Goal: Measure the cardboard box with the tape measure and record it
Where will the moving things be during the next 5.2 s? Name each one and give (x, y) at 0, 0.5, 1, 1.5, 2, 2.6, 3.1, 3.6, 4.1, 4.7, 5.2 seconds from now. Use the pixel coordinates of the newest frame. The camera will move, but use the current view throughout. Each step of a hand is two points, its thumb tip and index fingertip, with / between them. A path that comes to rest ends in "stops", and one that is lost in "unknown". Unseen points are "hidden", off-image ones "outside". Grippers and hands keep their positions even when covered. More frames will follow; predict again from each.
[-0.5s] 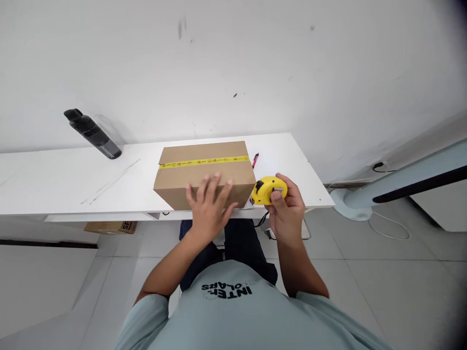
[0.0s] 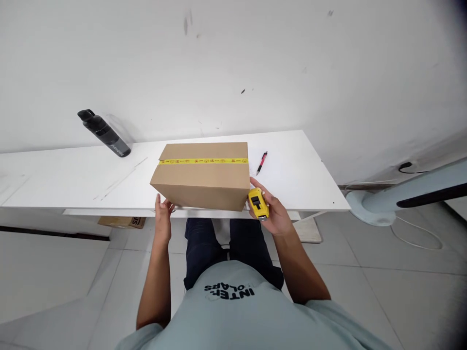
brown cardboard box: (202, 176) (200, 184) (194, 180) (186, 180) (170, 186) stops
yellow tape measure: (258, 203) (267, 195) (251, 219) (251, 228) (222, 226) (248, 177) (234, 181) (237, 179) (237, 175) (246, 206) (239, 225)
right hand: (263, 191)/(250, 179) (270, 182)/(249, 172) (250, 200)/(235, 187) (258, 219)/(242, 212) (223, 238)/(218, 215) (242, 189)/(249, 165) (227, 190)/(232, 169) (231, 187)/(235, 166) (230, 185)/(236, 162) (243, 215)/(254, 185) (236, 234)/(242, 214)

